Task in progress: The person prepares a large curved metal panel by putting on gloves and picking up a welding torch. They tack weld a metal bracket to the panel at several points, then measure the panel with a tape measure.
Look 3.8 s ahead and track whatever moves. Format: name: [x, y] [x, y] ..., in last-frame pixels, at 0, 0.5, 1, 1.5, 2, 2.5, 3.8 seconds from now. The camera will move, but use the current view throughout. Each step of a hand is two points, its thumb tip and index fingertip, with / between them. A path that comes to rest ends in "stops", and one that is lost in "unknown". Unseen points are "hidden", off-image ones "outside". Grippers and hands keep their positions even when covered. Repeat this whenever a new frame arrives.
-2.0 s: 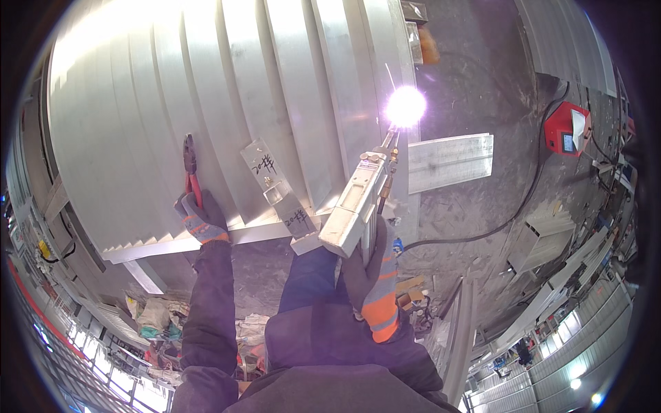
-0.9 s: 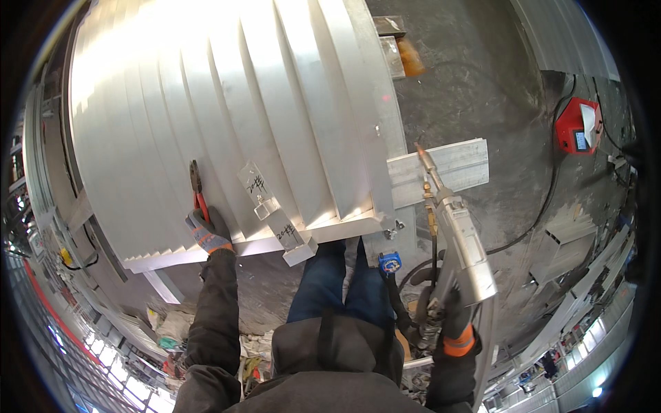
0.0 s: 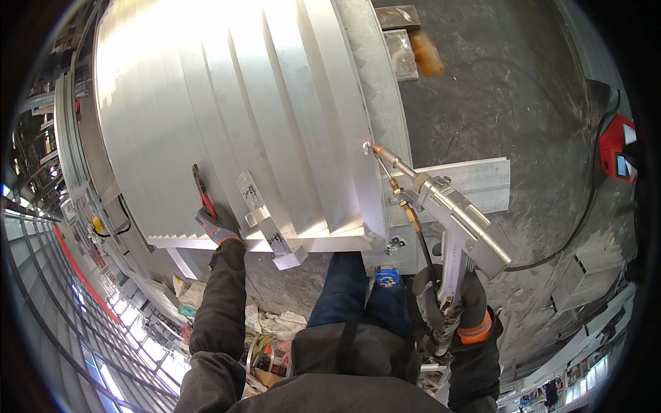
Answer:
handheld laser welding torch: [458, 219] [454, 220] [453, 224] [511, 180] [461, 151] [467, 151] [468, 153]
red-handled pliers: [202, 190] [202, 190] [203, 189] [206, 185] [207, 235] [374, 197] [375, 193]
left hand: [216, 206]/[210, 209] [217, 204]/[210, 208] [217, 203]/[210, 207] [219, 201]/[213, 205] [231, 257]/[240, 245] [368, 232]/[383, 236] [367, 222]/[388, 221]
right hand: [476, 276]/[430, 254] [473, 275]/[433, 249] [472, 275]/[434, 253] [473, 230]/[477, 216] [445, 196]/[461, 181] [451, 193]/[463, 193] [447, 194]/[460, 194]

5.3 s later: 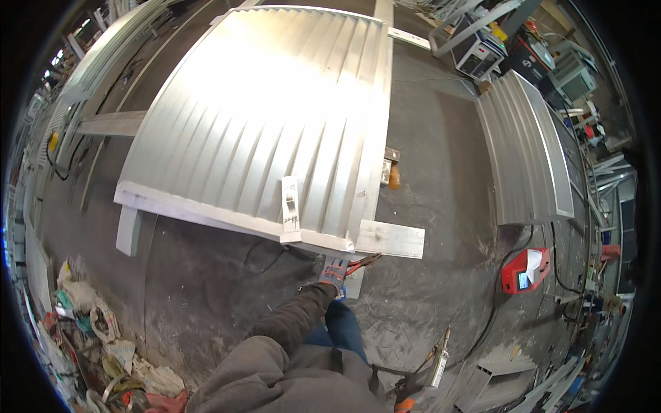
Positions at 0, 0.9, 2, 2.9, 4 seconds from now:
handheld laser welding torch: [439, 367] [498, 310] [508, 87] [387, 10] [377, 8]
red-handled pliers: [359, 264] [258, 231] [433, 98] [418, 58] [391, 27]
metal positioning bracket marked 20#: [290, 208] [265, 215] [429, 79] [404, 45] [387, 22]
left hand: [344, 269]/[347, 261] [275, 241]/[265, 234] [445, 104]/[438, 102] [428, 53]/[424, 56] [402, 27]/[399, 29]
right hand: [410, 376]/[414, 377] [475, 327]/[471, 331] [511, 108]/[513, 112] [394, 16]/[394, 16] [397, 28]/[395, 33]

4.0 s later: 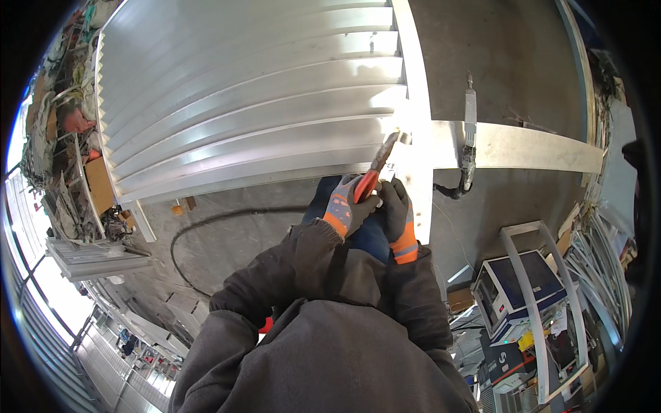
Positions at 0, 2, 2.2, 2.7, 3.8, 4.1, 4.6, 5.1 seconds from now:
red-handled pliers: [374, 171] [338, 206] [333, 217] [323, 219] [319, 208] [344, 129] [360, 136] [315, 163]
small metal clip: hidden [373, 197] [365, 194] [355, 196] [349, 185] [368, 99] [385, 114] [341, 141]
left hand: [377, 200]/[375, 190] [334, 232]/[340, 216] [325, 244]/[331, 226] [309, 241]/[313, 219] [304, 241]/[304, 212] [341, 164]/[328, 138] [355, 165]/[347, 138] [306, 194]/[299, 165]
right hand: [386, 184]/[377, 181] [377, 200]/[374, 202] [371, 197]/[370, 202] [361, 197]/[357, 199] [381, 184]/[376, 177] [460, 147]/[476, 143] [433, 147]/[442, 145] [456, 139]/[466, 142]

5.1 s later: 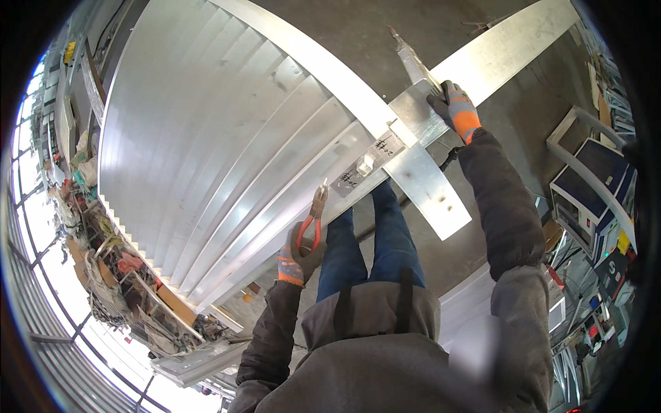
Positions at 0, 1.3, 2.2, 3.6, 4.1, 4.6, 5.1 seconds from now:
handheld laser welding torch: [421, 74] [492, 307] [352, 270] [339, 266] [335, 262] [332, 261] [347, 270]
red-handled pliers: [315, 215] [360, 195] [313, 219] stops
small metal clip: [325, 182] [392, 181] [336, 196] [340, 201] stops
left hand: [322, 246]/[304, 224] [332, 206]/[343, 180] [306, 245]/[296, 217] [306, 245]/[297, 222] [305, 245]/[295, 218] [305, 245]/[296, 220] [291, 226]/[291, 218]
right hand: [429, 100]/[443, 94] [461, 319]/[456, 301] [341, 301]/[327, 271] [328, 298]/[309, 274] [321, 292]/[303, 278] [321, 291]/[307, 270] [335, 300]/[314, 278]

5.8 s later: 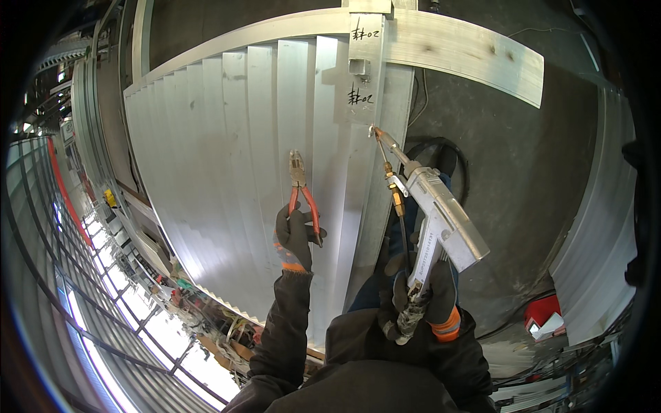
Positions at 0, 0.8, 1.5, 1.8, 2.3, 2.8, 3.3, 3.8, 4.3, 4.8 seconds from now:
handheld laser welding torch: [441, 215] [437, 219] [340, 245] [346, 231] [333, 215] [339, 208] [339, 204] [337, 203] [336, 209] [368, 257]
red-handled pliers: [299, 186] [256, 173] [254, 176] [253, 178] stops
metal positioning bracket marked 20#: [362, 65] [362, 65] [362, 65] [376, 69] [295, 54] [261, 77] stops
left hand: [295, 211]/[300, 204] [261, 191]/[257, 189] [271, 141]/[252, 121] [378, 67]/[392, 46] [295, 42]/[285, 35] [264, 72]/[256, 62] [264, 77]/[259, 65] [254, 65]/[256, 61] [255, 66]/[256, 59] [265, 73]/[259, 60]
right hand: [441, 265]/[413, 234] [437, 266]/[404, 252] [334, 304]/[339, 258] [327, 285]/[344, 241] [315, 260]/[344, 224] [316, 254]/[349, 220] [318, 247]/[344, 219] [314, 247]/[339, 219] [313, 251]/[340, 222] [343, 289]/[355, 269]

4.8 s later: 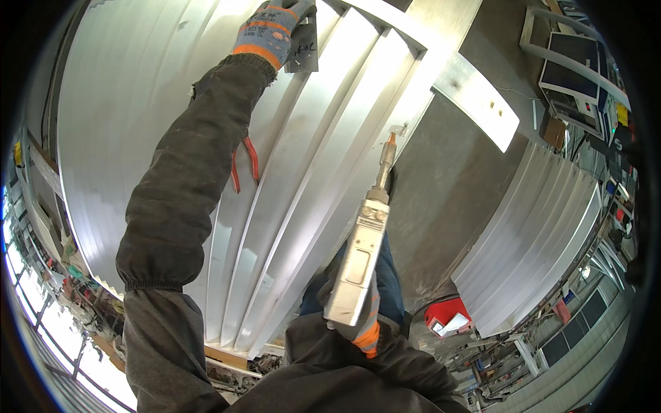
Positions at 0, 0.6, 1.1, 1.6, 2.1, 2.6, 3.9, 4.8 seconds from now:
handheld laser welding torch: [360, 253] [531, 192] [480, 41] [455, 31] [460, 41] hidden hidden outside
red-handled pliers: [243, 150] [243, 150] [245, 138] [254, 150] [265, 388] [314, 388] [299, 397] outside
metal positioning bracket marked 20#: [301, 31] [308, 15] stops
left hand: [304, 27]/[306, 11] [271, 161]/[229, 148] [277, 143]/[246, 142] [282, 139]/[271, 136] [290, 356]/[284, 333] [328, 364]/[317, 354] [316, 391]/[313, 387] [313, 396]/[303, 395]
right hand: [333, 288]/[343, 266] [483, 210]/[473, 199] [466, 64]/[454, 62] [464, 67]/[452, 44] [451, 69]/[453, 52] [275, 326]/[277, 319] [269, 388]/[270, 384] [277, 393]/[273, 390]

